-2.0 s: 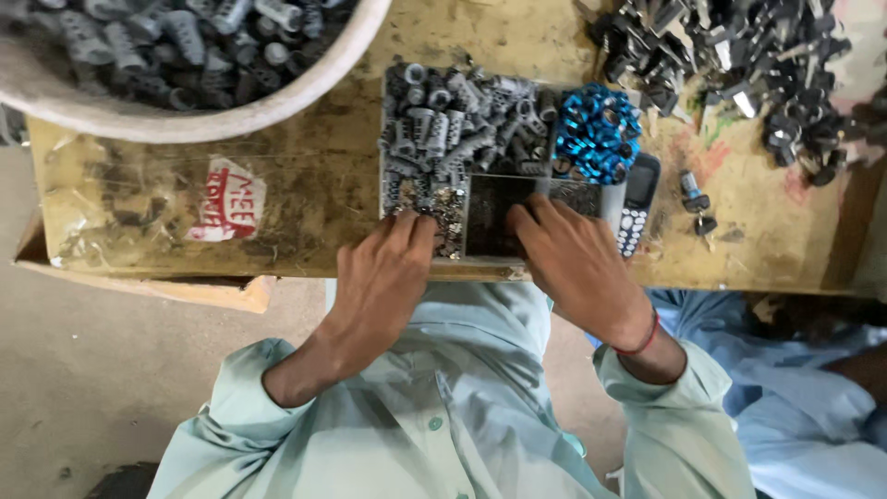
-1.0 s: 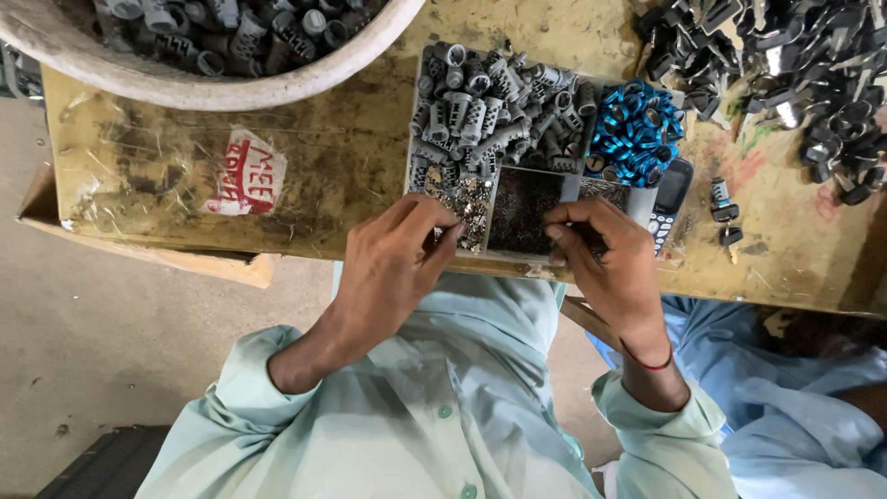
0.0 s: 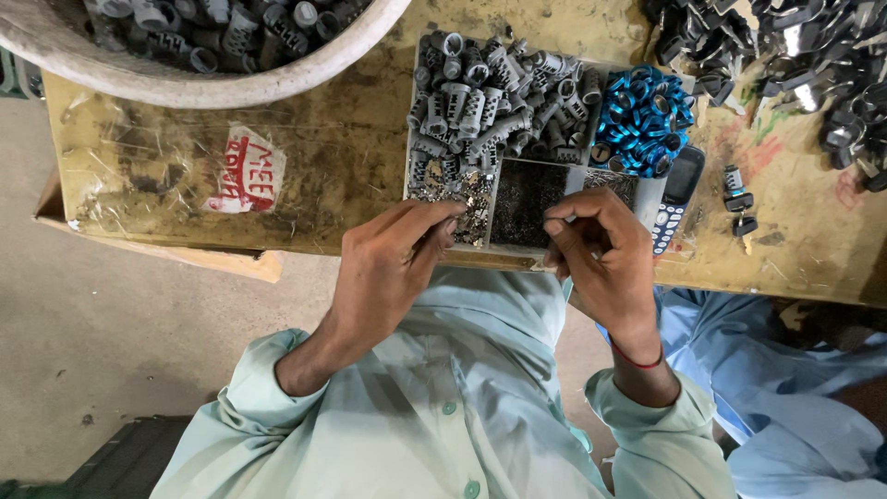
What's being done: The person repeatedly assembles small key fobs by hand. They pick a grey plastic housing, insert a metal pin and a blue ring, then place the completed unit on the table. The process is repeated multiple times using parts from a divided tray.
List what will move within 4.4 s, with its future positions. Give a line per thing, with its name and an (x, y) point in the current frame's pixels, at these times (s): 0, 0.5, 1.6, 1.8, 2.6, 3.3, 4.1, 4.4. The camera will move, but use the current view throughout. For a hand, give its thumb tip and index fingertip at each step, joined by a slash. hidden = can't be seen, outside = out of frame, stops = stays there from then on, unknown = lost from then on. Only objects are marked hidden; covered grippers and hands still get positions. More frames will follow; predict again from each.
tiny metal shutter piece with pin: (462, 212) (537, 260) (524, 262) (525, 265) (539, 275) (521, 284) (532, 282) (531, 286)
left hand: (449, 228)/(456, 207) (517, 265)/(529, 247) (514, 268)/(518, 255) (520, 271)/(522, 260) (526, 273)/(533, 270) (517, 299)/(520, 289) (524, 285)/(526, 286) (525, 289)/(525, 289)
right hand: (555, 226)/(558, 218) (548, 256)/(528, 260) (608, 215)/(616, 210) (615, 221)/(621, 215) (545, 284)/(563, 271) (529, 294)/(538, 284) (579, 162)/(581, 149) (581, 177)/(578, 144)

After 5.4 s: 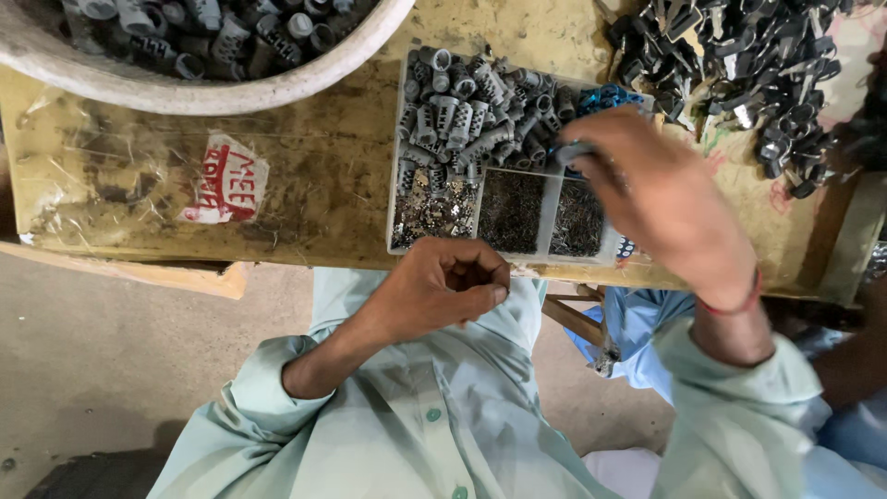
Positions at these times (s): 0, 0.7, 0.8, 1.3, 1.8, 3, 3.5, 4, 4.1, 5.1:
black key pair with blue-capped lock cylinder: (692, 210) (692, 210) (692, 210) (692, 210) (692, 210) (692, 210) (681, 212) (541, 243) (515, 229) hidden
grey slotted lock housing: (574, 151) (515, 274) (514, 273) (512, 272) (514, 275) (502, 285) (504, 282) (505, 278) hidden hidden
blue metal ring cap: hidden hidden hidden hidden (582, 180) (512, 283) (517, 281) (515, 278) (503, 273) hidden
left hand: (501, 291)/(501, 290) (501, 279)/(488, 283) (500, 280)/(487, 283) (500, 277)/(499, 256) (502, 286)/(508, 275) (496, 292)/(524, 265) (504, 287)/(526, 261) (503, 285)/(517, 260) (493, 280)/(504, 256) (421, 220)/(419, 216)
right hand: (578, 170)/(571, 136) (536, 267)/(517, 252) (537, 269)/(519, 257) (530, 290)/(522, 254) (585, 194)/(590, 179) (521, 282)/(526, 245) (688, 247)/(712, 236) (551, 276)/(606, 269) (517, 278)/(552, 252) (510, 231)/(516, 215)

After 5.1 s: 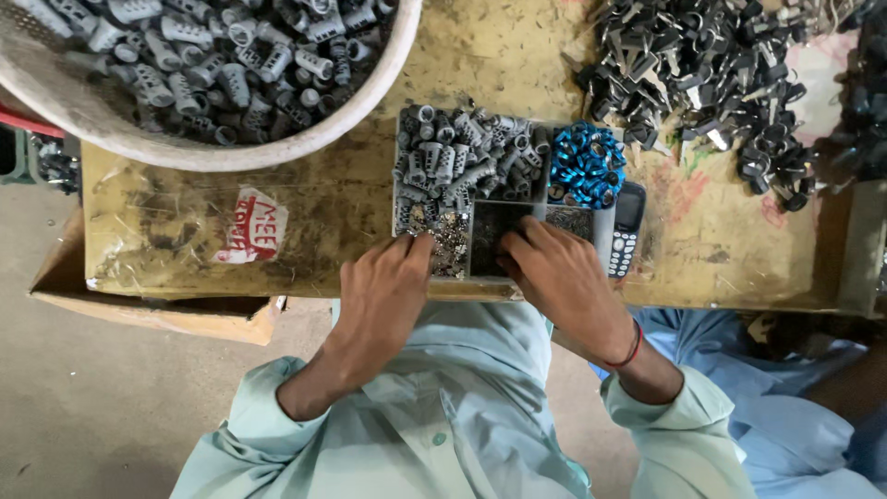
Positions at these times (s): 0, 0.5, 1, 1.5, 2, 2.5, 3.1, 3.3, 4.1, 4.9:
tiny metal shutter piece with pin: hidden (454, 260) (505, 265) (513, 282) (513, 289) (503, 269) (502, 272) (499, 270) (511, 277) (509, 282)
left hand: (427, 257)/(425, 254) (448, 268)/(441, 258) (490, 274)/(500, 255) (494, 288)/(510, 269) (502, 294)/(506, 283) (497, 275)/(498, 268) (492, 274)/(496, 271) (489, 274)/(494, 269) (495, 280)/(506, 264) (501, 287)/(501, 271)
right hand: (510, 263)/(514, 248) (505, 253)/(509, 242) (517, 273)/(507, 278) (520, 279)/(505, 286) (519, 285)/(531, 256) (513, 266)/(515, 261) (516, 273)/(519, 263) (526, 263)/(524, 258) (519, 279)/(523, 274) (518, 282)/(524, 263)

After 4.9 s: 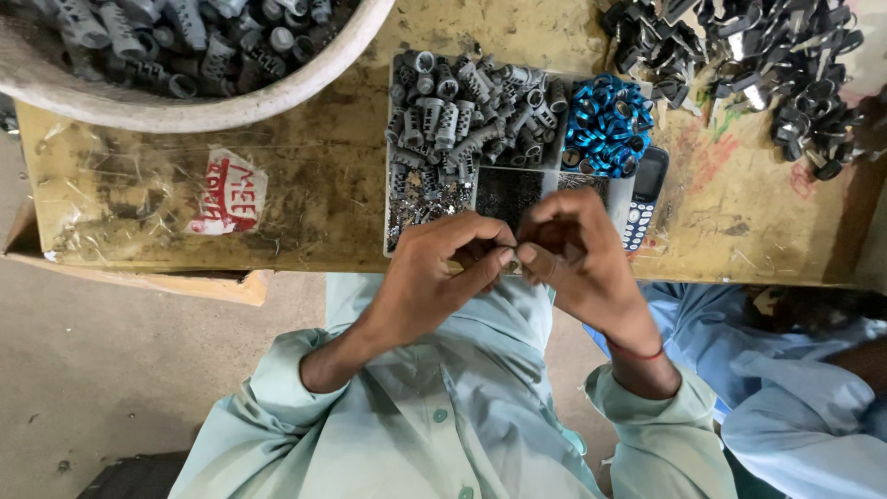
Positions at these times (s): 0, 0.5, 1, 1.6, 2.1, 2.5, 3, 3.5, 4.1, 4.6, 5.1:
grey slotted lock housing: hidden hidden hidden hidden hidden (558, 97) (531, 260) (516, 259) (521, 268) stops
tiny metal shutter piece with pin: (514, 251) (512, 244) (521, 258) (527, 267) (509, 278) (511, 261) hidden hidden hidden hidden hidden
left hand: (506, 256)/(506, 238) (504, 248)/(506, 236) (510, 259)/(519, 255) (514, 269)/(521, 263) (502, 279)/(506, 275) (503, 265)/(505, 263) (511, 262)/(508, 265) (504, 257)/(490, 262) (503, 274)/(511, 262) (493, 287)/(521, 270) (502, 301)/(517, 283)
right hand: (524, 250)/(532, 229) (582, 233)/(587, 223) (523, 265)/(539, 265) (533, 278)/(542, 267) (521, 285)/(527, 253) (567, 89)/(571, 76) (535, 265)/(533, 236) (550, 271)/(523, 250) (574, 185)/(578, 175) (551, 277)/(544, 246) (558, 267)/(546, 254)

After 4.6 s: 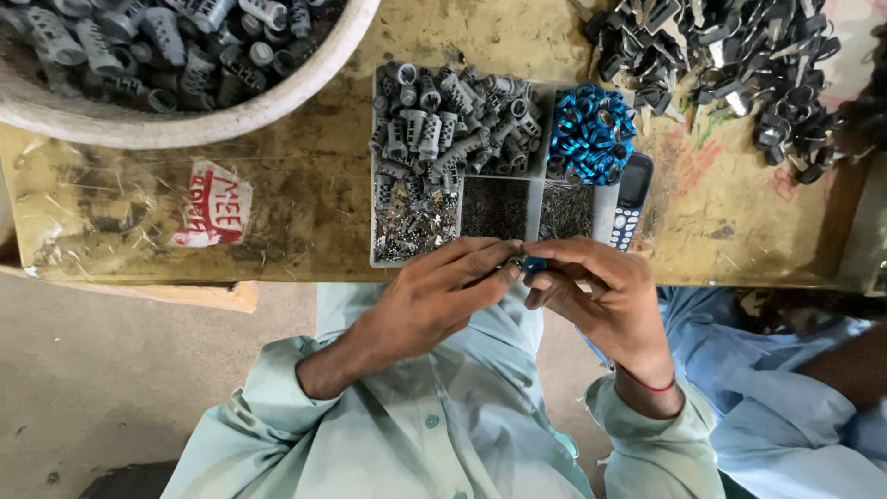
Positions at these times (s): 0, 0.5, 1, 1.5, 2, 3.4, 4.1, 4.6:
grey slotted lock housing: (516, 263) (515, 269) (505, 293) (486, 246) (491, 261) hidden (686, 171) (686, 171)
blue metal ring cap: (534, 263) (530, 267) (514, 296) (500, 251) (505, 267) hidden (683, 184) (683, 184)
pair of black-headed keys: hidden hidden hidden hidden (770, 185) (725, 201) (672, 213) (672, 213)
left hand: (482, 292)/(509, 275) (491, 306)/(505, 289) (507, 305)/(522, 262) (488, 259)/(504, 237) (489, 274)/(508, 249) (437, 252)/(438, 230) (417, 247)/(414, 237) (432, 252)/(438, 239)
right hand: (540, 281)/(532, 250) (546, 271)/(534, 258) (519, 294)/(515, 243) (677, 120)/(697, 110) (745, 199)/(758, 198) (679, 224)/(718, 192) (512, 237)/(517, 223) (521, 234)/(522, 228)

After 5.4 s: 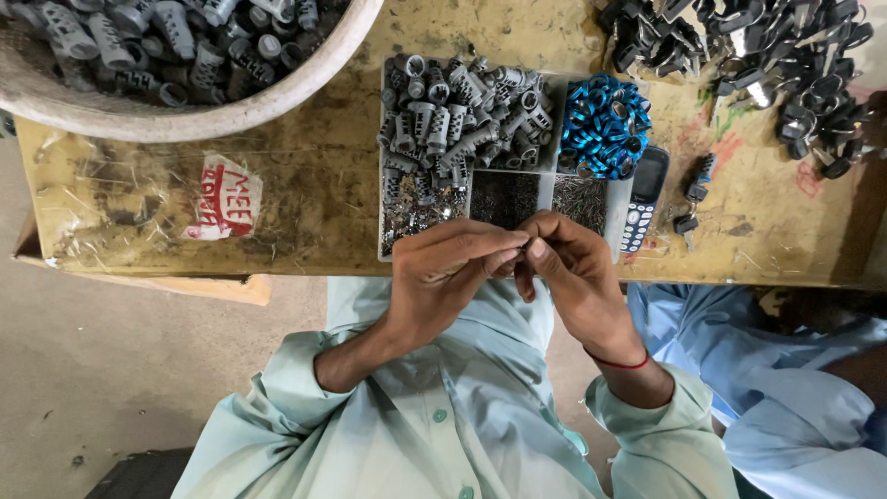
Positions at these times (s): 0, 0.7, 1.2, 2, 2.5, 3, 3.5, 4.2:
tiny metal shutter piece: (525, 245) (514, 259) (506, 251) (510, 254) (510, 257) (511, 264) (510, 265) (511, 252)
left hand: (504, 254)/(517, 235) (494, 255)/(508, 242) (487, 248)/(501, 235) (490, 253)/(503, 240) (491, 256)/(502, 242) (495, 264)/(506, 250) (495, 264)/(502, 247) (494, 257)/(501, 239)
right hand: (537, 244)/(519, 248) (538, 242)/(526, 244) (520, 251)/(521, 244) (524, 252)/(519, 247) (522, 255)/(518, 251) (531, 257)/(519, 259) (524, 262)/(526, 257) (526, 250)/(528, 233)

